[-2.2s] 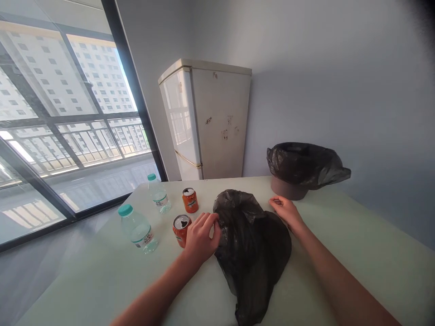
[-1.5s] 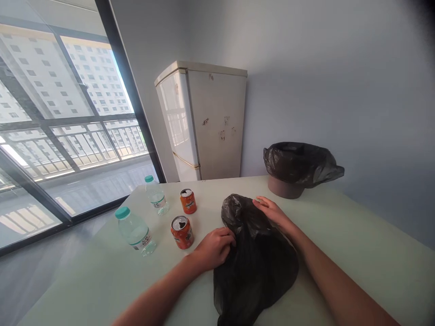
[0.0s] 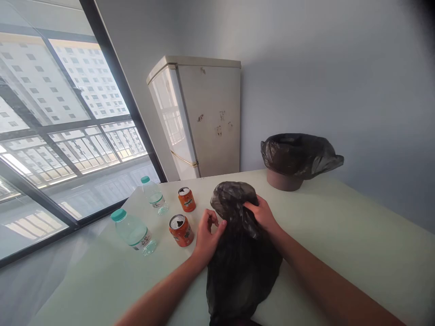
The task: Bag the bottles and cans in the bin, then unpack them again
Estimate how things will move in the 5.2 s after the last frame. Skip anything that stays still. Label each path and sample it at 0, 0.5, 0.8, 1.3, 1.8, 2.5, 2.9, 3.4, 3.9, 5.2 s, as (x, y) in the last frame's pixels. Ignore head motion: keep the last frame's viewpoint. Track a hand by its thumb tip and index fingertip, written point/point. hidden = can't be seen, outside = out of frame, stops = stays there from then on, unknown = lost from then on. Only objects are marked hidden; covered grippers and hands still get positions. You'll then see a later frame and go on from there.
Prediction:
loose black plastic bag: (241, 252) (238, 263) (237, 275) (239, 284) (231, 277) (229, 241) (254, 220) (228, 211) (245, 232) (246, 225)
left hand: (225, 221)/(218, 223) (234, 231)/(226, 218) (241, 248)/(236, 231) (244, 253)/(234, 219) (234, 258)/(238, 246) (229, 255)/(234, 249) (237, 246)/(230, 253) (228, 231)/(223, 237) (234, 266)/(242, 263) (237, 243)/(228, 251)
right hand: (240, 202)/(240, 201) (235, 213)/(233, 200) (238, 220)/(233, 214) (229, 242)/(224, 242) (241, 217)/(244, 219) (272, 196)/(275, 195) (294, 184)/(295, 180) (251, 192)/(228, 201) (260, 188)/(260, 190) (265, 185)/(264, 192)

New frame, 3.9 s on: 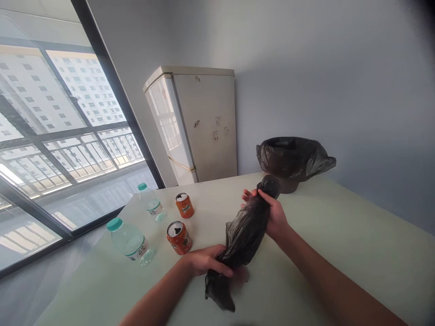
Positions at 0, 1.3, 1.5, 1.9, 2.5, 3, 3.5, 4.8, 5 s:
loose black plastic bag: (243, 237) (242, 231) (226, 246) (223, 260) (226, 237) (230, 244) (230, 249) (224, 243) (223, 244)
left hand: (233, 273)/(241, 270) (235, 249)/(227, 257) (230, 235)/(228, 254) (230, 258)/(235, 250) (226, 258)/(227, 248) (230, 261)/(234, 256) (230, 265)/(229, 261) (221, 228)/(238, 240) (220, 228)/(234, 235)

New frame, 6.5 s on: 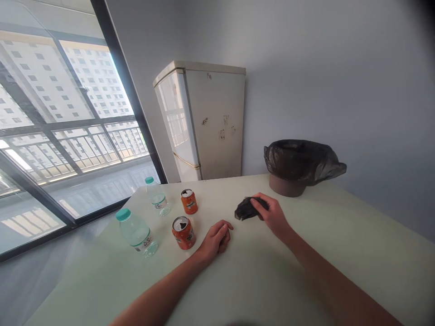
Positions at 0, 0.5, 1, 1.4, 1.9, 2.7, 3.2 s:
loose black plastic bag: (249, 208) (278, 224) (345, 260) (325, 273) (280, 303) stops
small brown waste bin: (288, 180) (288, 180) (288, 180) (288, 180) (288, 180) (288, 182) (262, 191)
black bin liner bag: (301, 161) (301, 161) (301, 161) (301, 161) (301, 161) (293, 162) (268, 171)
left hand: (228, 224)/(231, 231) (230, 227)/(234, 241) (232, 230)/(235, 242) (233, 234)/(234, 247) (230, 234)/(233, 250) stops

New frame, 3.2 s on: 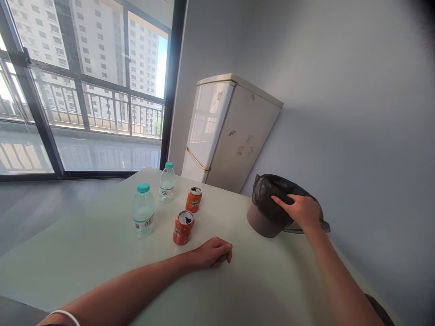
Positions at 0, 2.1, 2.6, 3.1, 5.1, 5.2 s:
small brown waste bin: (267, 216) (250, 218) stops
black bin liner bag: (280, 199) (263, 206) stops
clear bottle with teal cap: (143, 211) (143, 212) (137, 205) (314, 193) (261, 203) (261, 203)
right hand: (272, 197)/(288, 207) (122, 189)/(129, 197) (112, 176)/(120, 190) (259, 175)/(261, 175) (164, 174)/(164, 166) (167, 173)/(168, 171)

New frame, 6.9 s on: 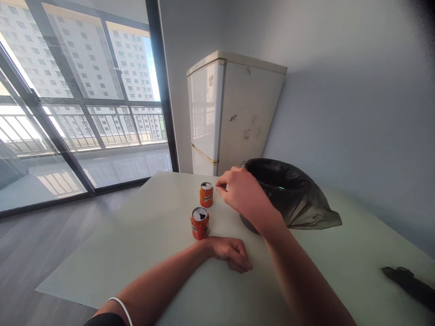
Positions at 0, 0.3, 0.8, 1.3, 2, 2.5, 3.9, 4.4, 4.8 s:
orange soda can: (200, 224) (199, 226) (227, 164) (280, 173) hidden hidden hidden hidden hidden
orange soda can: (206, 195) (206, 195) (206, 195) (206, 195) (206, 195) (204, 195) (276, 169) (276, 174) (272, 173)
left hand: (252, 270)/(230, 259) (251, 271)/(235, 261) (253, 270)/(231, 258) (247, 269)/(241, 270) (247, 269)/(240, 269) (246, 266)/(233, 266) (244, 260)/(231, 259) (248, 256)/(229, 253) (238, 223)/(225, 231)
right hand: (221, 186)/(217, 192) (198, 225)/(195, 216) (247, 173)/(244, 151) (281, 167)/(284, 156) (258, 151)/(252, 154) (211, 188)/(208, 192) (284, 166)/(281, 168) (284, 168)/(279, 171) (314, 157)/(312, 159)

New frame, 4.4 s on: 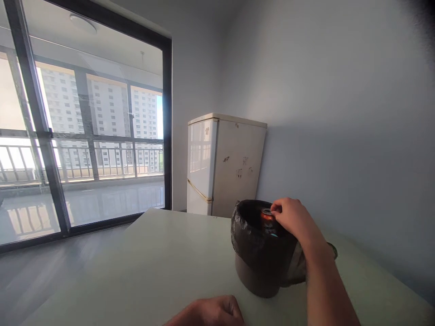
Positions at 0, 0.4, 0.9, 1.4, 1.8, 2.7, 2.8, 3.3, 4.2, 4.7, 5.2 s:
black bin liner bag: (266, 237) (266, 237) (266, 237) (275, 238) (277, 227) (273, 223) (272, 223) (273, 215) (263, 214) (267, 214) (265, 221)
left hand: outside (234, 280)/(218, 292) (229, 263)/(228, 280) (235, 226)/(236, 236) (218, 196)/(217, 198) (215, 197)/(214, 188) (216, 194)/(214, 189) (219, 195)/(211, 190) (225, 196)/(228, 198) (215, 190)/(219, 197) (217, 191)/(221, 203)
right hand: (275, 212)/(272, 215) (298, 204)/(297, 206) (328, 203)/(322, 202) (313, 249)/(306, 249) (317, 234)/(323, 240) (321, 250)/(299, 223) (314, 242)/(302, 232) (327, 204)/(325, 207) (292, 208)/(290, 213) (306, 198)/(300, 197) (289, 197)/(296, 209)

